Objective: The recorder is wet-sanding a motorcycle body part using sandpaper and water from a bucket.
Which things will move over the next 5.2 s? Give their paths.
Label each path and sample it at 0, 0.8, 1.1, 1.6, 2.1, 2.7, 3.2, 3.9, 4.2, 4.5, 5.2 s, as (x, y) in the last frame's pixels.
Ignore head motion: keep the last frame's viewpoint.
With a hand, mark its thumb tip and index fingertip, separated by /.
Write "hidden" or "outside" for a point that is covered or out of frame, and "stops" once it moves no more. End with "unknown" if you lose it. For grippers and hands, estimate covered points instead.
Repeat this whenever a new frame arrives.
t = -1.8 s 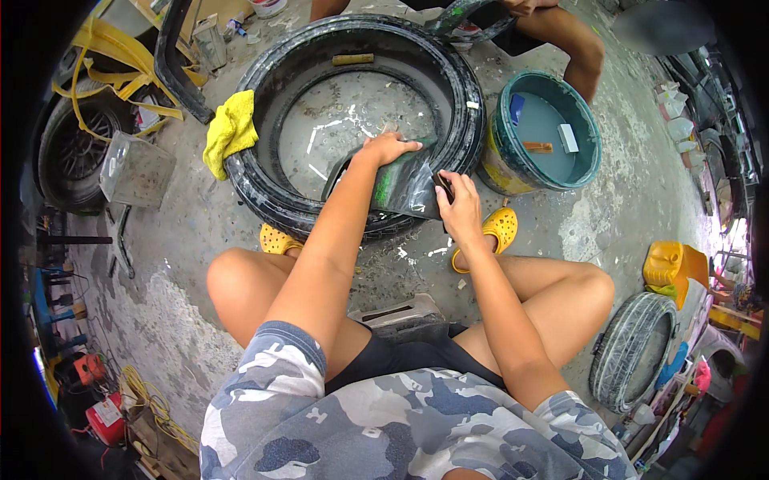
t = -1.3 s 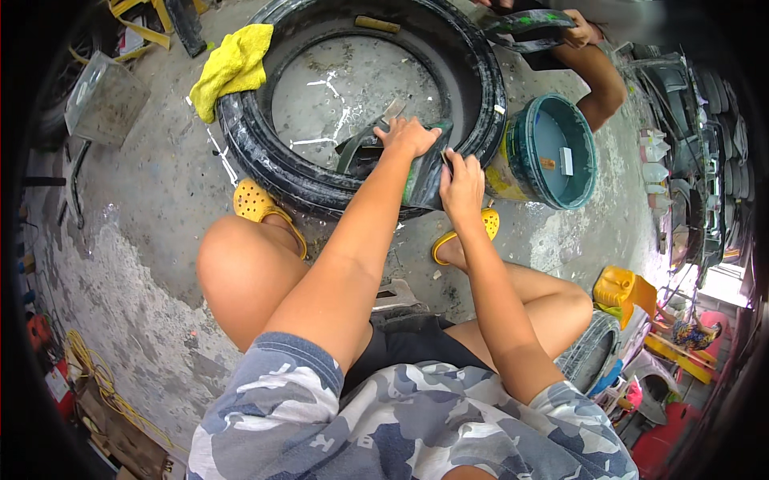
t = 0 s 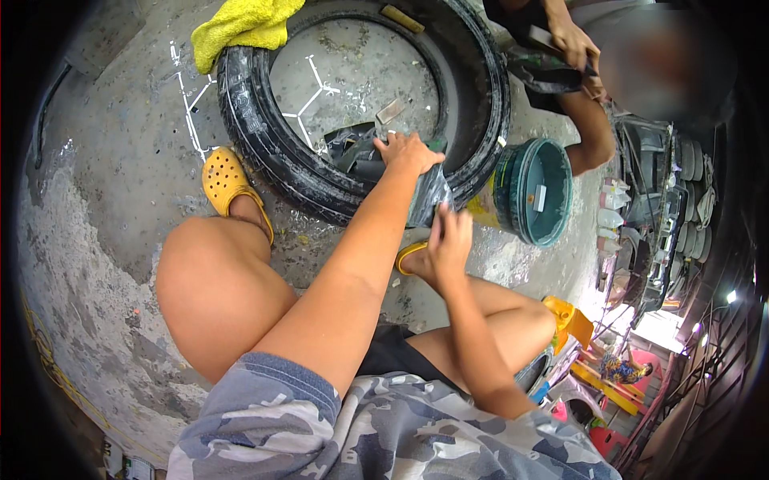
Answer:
black and green motorcycle fairing: (408, 175) (391, 159) (388, 162) (383, 158) (383, 162) (383, 159) (384, 160) (384, 162) (387, 164) (409, 178) (409, 178)
black sandpaper wrapped around a sanding stick: (441, 223) (456, 180) (452, 203) (456, 185) (451, 236) (462, 199) (463, 231) (443, 236) (550, 180) (538, 198) (551, 201)
left hand: (443, 155)/(410, 133) (442, 152)/(417, 135) (444, 154)/(424, 139) (443, 149)/(423, 131) (445, 161)/(417, 137) (444, 154)/(419, 132) (443, 158)/(420, 140) (443, 155)/(417, 136) (443, 155)/(417, 135) (441, 157)/(415, 141) (444, 161)/(416, 144)
right hand: (438, 217)/(442, 203) (449, 187)/(454, 171) (447, 200)/(452, 185) (454, 183)/(459, 170) (448, 226)/(456, 212) (459, 196)/(465, 181) (459, 230)/(463, 215) (440, 234)/(444, 222) (542, 170)/(550, 167) (540, 186)/(537, 185) (560, 190)/(561, 183)

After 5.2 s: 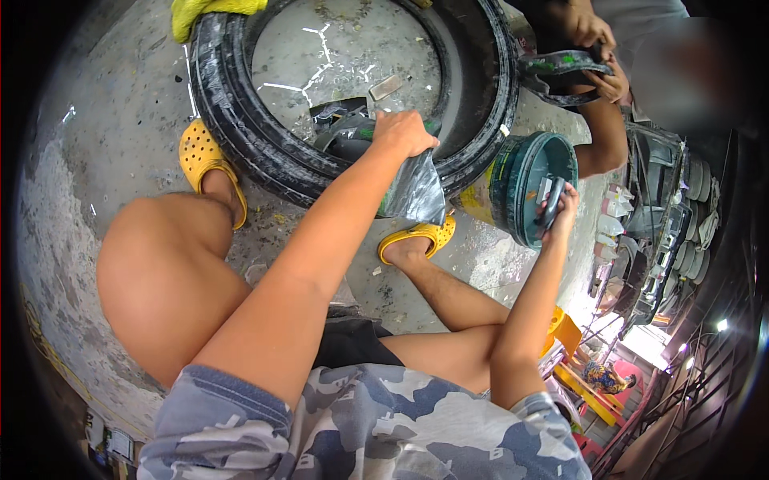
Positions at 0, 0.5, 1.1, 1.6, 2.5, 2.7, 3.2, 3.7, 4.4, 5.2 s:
black and green motorcycle fairing: (396, 162) (376, 144) (377, 143) (373, 146) (379, 143) (375, 143) (373, 139) (373, 139) (377, 138) (405, 160)
black sandpaper wrapped around a sanding stick: (552, 203) (443, 230) (439, 177) (442, 234) (448, 181) (427, 226) (458, 180) (450, 177) (455, 167) (418, 230)
right hand: (562, 192)/(564, 185) (436, 228)/(442, 211) (437, 178)/(441, 160) (436, 224)/(443, 209) (439, 184)/(445, 168) (422, 223)/(428, 206) (451, 175)/(459, 164) (443, 170)/(451, 155) (453, 162)/(458, 147) (422, 237)/(423, 191)

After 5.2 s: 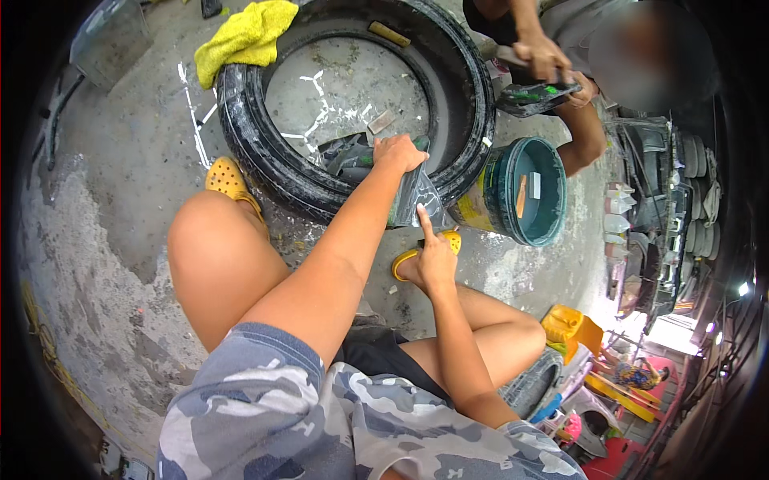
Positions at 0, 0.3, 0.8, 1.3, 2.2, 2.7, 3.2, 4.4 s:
black and green motorcycle fairing: (402, 184) (388, 181) (401, 174) (407, 171) (420, 169) (407, 168) (395, 163) (387, 179)
black sandpaper wrapped around a sanding stick: (422, 242) (461, 237) (496, 207) (525, 172) (500, 169) (485, 168) hidden (397, 264)
left hand: (426, 156)/(404, 142) (418, 152)/(394, 136) (443, 156)/(425, 125) (446, 157)/(425, 123) (424, 188)/(442, 104) (435, 161)/(435, 104) (437, 141)/(425, 102) (417, 163)/(413, 122)
right hand: (427, 250)/(421, 206) (452, 238)/(474, 204) (484, 195)/(483, 187) (508, 168)/(498, 146) (483, 204)/(481, 196) (475, 164)/(471, 145) (411, 216)/(434, 171) (402, 245)/(425, 220)

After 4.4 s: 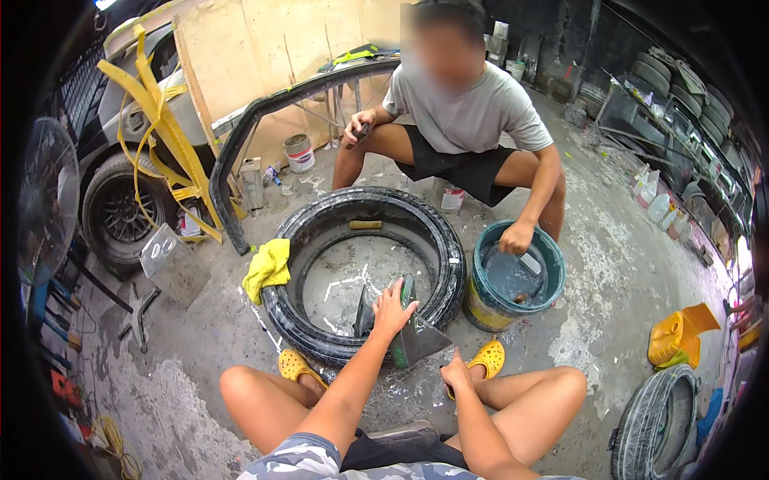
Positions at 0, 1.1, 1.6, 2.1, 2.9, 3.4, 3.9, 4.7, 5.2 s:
black sandpaper wrapped around a sanding stick: (449, 386) (443, 361) (442, 361) (443, 361) (444, 360) (444, 359) (442, 358) (444, 363) (463, 374)
left hand: (418, 305)/(400, 278) (421, 315)/(419, 296) (421, 329)/(420, 295) (419, 314)/(417, 297) (420, 309)/(417, 290) (419, 322)/(408, 290) (423, 350)/(415, 329) (426, 358)/(419, 335) (433, 363)/(425, 343)
right hand: (444, 370)/(459, 343) (442, 364)/(454, 330) (441, 363)/(454, 328) (441, 364)/(454, 329) (441, 363)/(456, 328) (440, 363)/(456, 328) (436, 362)/(454, 327) (437, 362)/(454, 329) (446, 361)/(456, 336)

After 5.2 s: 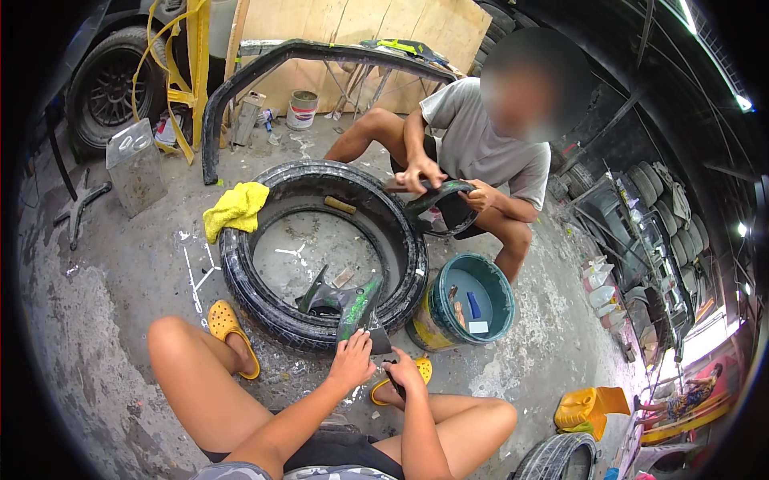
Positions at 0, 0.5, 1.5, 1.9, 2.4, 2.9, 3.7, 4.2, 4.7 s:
black sandpaper wrapped around a sanding stick: (394, 380) (391, 369) (391, 366) (389, 361) (388, 343) stops
left hand: (371, 362)/(369, 340) (385, 359)/(386, 344) (388, 354)/(378, 343) (383, 351)/(375, 342) (381, 342)/(371, 327) (379, 343)/(372, 330) (378, 342)/(368, 336) (371, 337)/(365, 334) (372, 336)/(363, 335)
right hand: (382, 363)/(396, 343) (396, 341)/(382, 345) (383, 361)/(385, 338) (387, 357)/(389, 337) (390, 351)/(396, 329) (395, 348)/(398, 333) (398, 352)/(402, 331) (404, 342)/(407, 325) (387, 334)/(389, 329)

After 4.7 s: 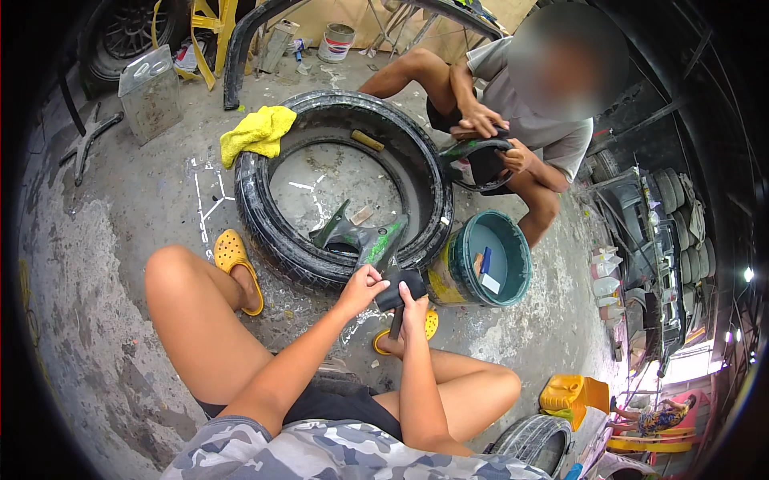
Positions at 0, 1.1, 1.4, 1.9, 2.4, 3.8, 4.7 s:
black sandpaper wrapped around a sanding stick: (400, 290) (466, 261) (490, 259) (482, 264) (432, 247) (386, 274) (382, 289)
left hand: (386, 281)/(376, 278) (376, 298)/(368, 299) (385, 296)/(377, 297) (384, 294)/(377, 295) (383, 298)/(385, 268) (382, 288)/(377, 261) (371, 268)/(371, 280)
right hand: (403, 280)/(405, 275) (463, 254)/(463, 254) (488, 248)/(489, 251) (472, 264)/(472, 264) (429, 239)/(426, 236) (387, 276)/(395, 256) (382, 286)/(386, 266)

